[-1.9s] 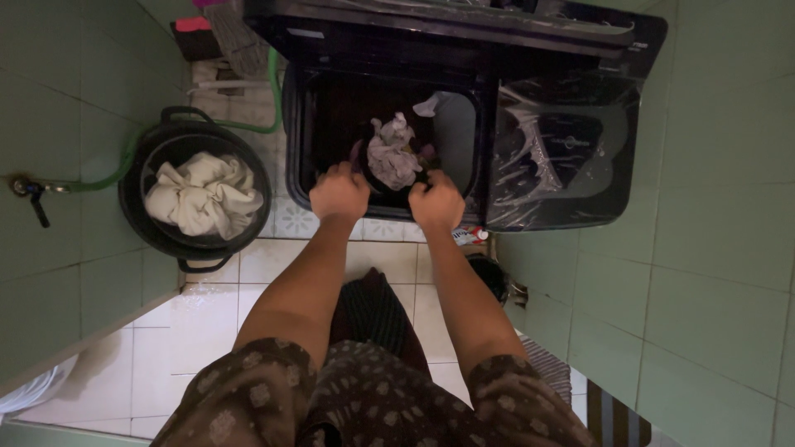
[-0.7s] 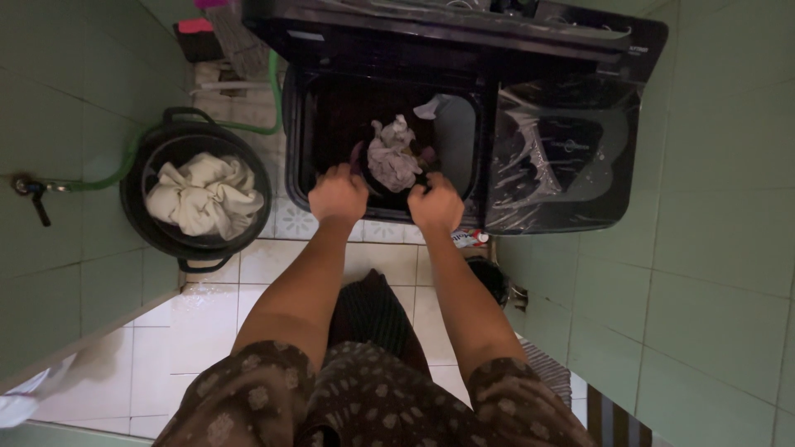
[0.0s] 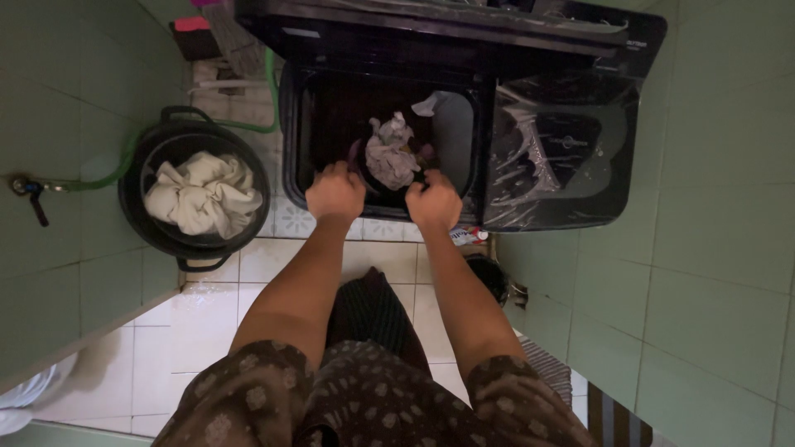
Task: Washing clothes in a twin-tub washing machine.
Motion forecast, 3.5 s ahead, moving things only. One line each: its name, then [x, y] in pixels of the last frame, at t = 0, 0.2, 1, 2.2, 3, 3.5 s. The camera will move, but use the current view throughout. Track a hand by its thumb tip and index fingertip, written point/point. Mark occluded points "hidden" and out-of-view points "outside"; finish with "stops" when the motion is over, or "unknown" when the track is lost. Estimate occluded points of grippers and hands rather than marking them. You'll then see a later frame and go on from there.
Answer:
crumpled pale lilac garment: [391, 151] [391, 151] [391, 151] [391, 151] [404, 173] [412, 188]
left hand: [350, 173]/[345, 172] [350, 173]/[345, 173] [350, 173]/[345, 172] [357, 167]/[351, 160] [365, 180]/[356, 175] [364, 171]/[355, 167]
right hand: [420, 183]/[427, 173] [421, 183]/[427, 174] [421, 183]/[427, 174] [396, 188]/[413, 155] [414, 171]/[423, 159] [411, 151]/[413, 147]

